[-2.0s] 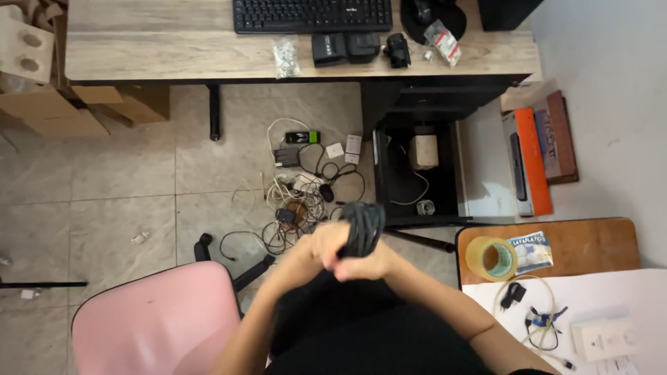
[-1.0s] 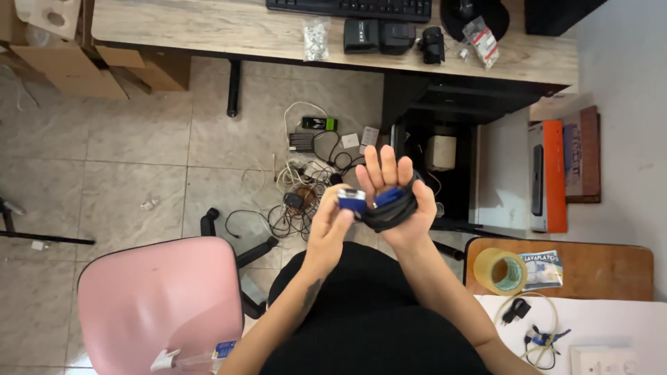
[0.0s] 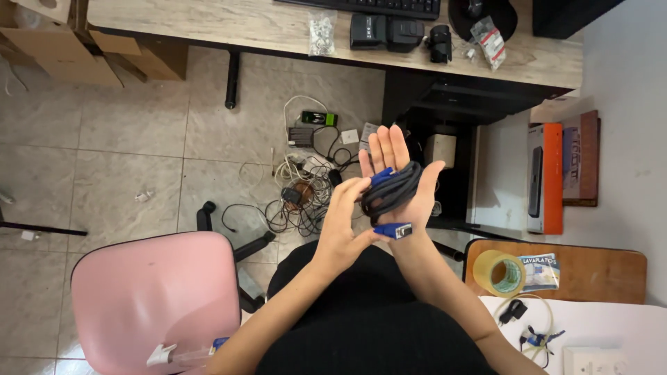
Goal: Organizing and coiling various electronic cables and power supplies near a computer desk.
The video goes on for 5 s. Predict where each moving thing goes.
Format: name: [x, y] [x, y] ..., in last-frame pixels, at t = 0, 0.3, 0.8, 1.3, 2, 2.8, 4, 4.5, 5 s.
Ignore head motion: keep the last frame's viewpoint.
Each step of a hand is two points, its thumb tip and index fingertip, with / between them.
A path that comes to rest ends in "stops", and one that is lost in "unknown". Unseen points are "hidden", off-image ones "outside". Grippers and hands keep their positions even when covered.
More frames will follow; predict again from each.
black VGA cable with blue connectors: [392, 193] [398, 190] [391, 186] [364, 180] [271, 198] [268, 220] [338, 180] [323, 173] [320, 177]
left hand: [391, 239]/[366, 180] [397, 233]/[359, 171] [401, 221]/[367, 161] [371, 226]/[345, 169] [240, 218]/[255, 189] [263, 250]/[286, 241] [333, 200]/[317, 178] [309, 189]/[311, 178] [296, 189]/[303, 178]
right hand: [444, 161]/[394, 128] [459, 166]/[396, 123] [435, 170]/[377, 157] [366, 210]/[368, 169] [309, 180]/[303, 153] [299, 219]/[270, 189] [334, 177]/[393, 136] [344, 192]/[330, 184] [360, 197]/[346, 185]

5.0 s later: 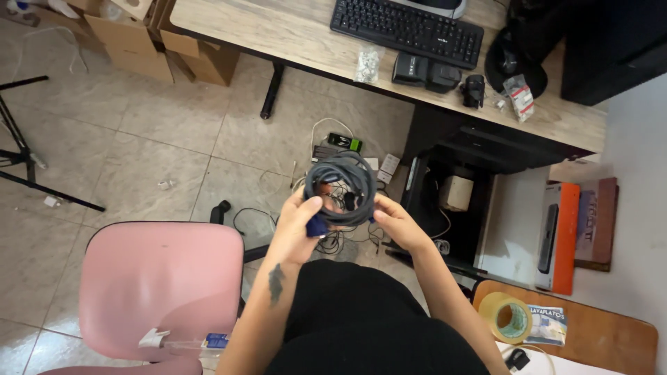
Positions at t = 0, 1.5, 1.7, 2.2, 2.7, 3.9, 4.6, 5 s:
black VGA cable with blue connectors: [340, 191] [361, 190] [356, 185] [373, 194] [374, 200] [378, 194] [366, 203] [350, 201]
left hand: [319, 199]/[326, 190] [337, 191]/[344, 184] [332, 186]/[337, 174] [357, 193]/[356, 181] [327, 184]/[346, 176] [360, 212]/[360, 201] [369, 215]/[361, 178] [358, 207]/[350, 195]
right hand: [374, 214]/[361, 202] [377, 226]/[381, 187] [386, 248]/[395, 192] [380, 219]/[378, 216] [384, 208]/[394, 198] [386, 200]/[389, 188] [373, 209]/[370, 193] [406, 188]/[385, 179]

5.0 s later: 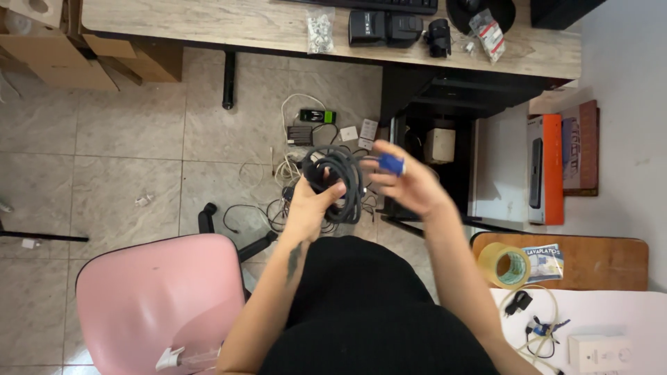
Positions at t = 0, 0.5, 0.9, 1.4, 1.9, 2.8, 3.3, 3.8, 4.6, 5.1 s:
black VGA cable with blue connectors: [335, 183] [320, 166] [327, 168] [351, 183] [362, 195] [362, 191] [360, 200] [365, 209] [363, 212] [371, 203]
left hand: [344, 188]/[334, 176] [310, 172]/[304, 160] [302, 162]/[310, 157] [335, 182]/[332, 158] [351, 206]/[340, 178] [355, 195]/[344, 168] [356, 209]/[352, 185] [361, 225]/[357, 208] [354, 217]/[350, 194] [367, 222]/[341, 177]
right hand: [390, 162]/[369, 154] [381, 176]/[373, 173] [377, 189]/[372, 174] [381, 193]/[364, 158] [398, 168]/[383, 154] [367, 189]/[379, 162] [373, 184]/[380, 164] [398, 172]/[390, 172] [368, 212]/[374, 175] [374, 194]/[387, 183]

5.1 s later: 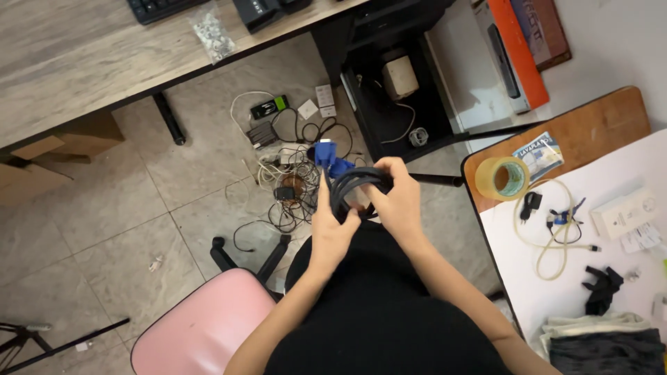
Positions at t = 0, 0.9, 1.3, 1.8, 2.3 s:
black VGA cable with blue connectors: [359, 191] [365, 196] [356, 198] [355, 184] [345, 175]
left hand: [356, 211]/[325, 166] [360, 210]/[354, 171] [348, 214]/[350, 183] [325, 177]/[330, 157] [321, 174]/[328, 164]
right hand: [361, 182]/[373, 167] [395, 149]/[394, 142] [401, 141]/[402, 135] [443, 147]/[439, 124] [388, 169]/[359, 158]

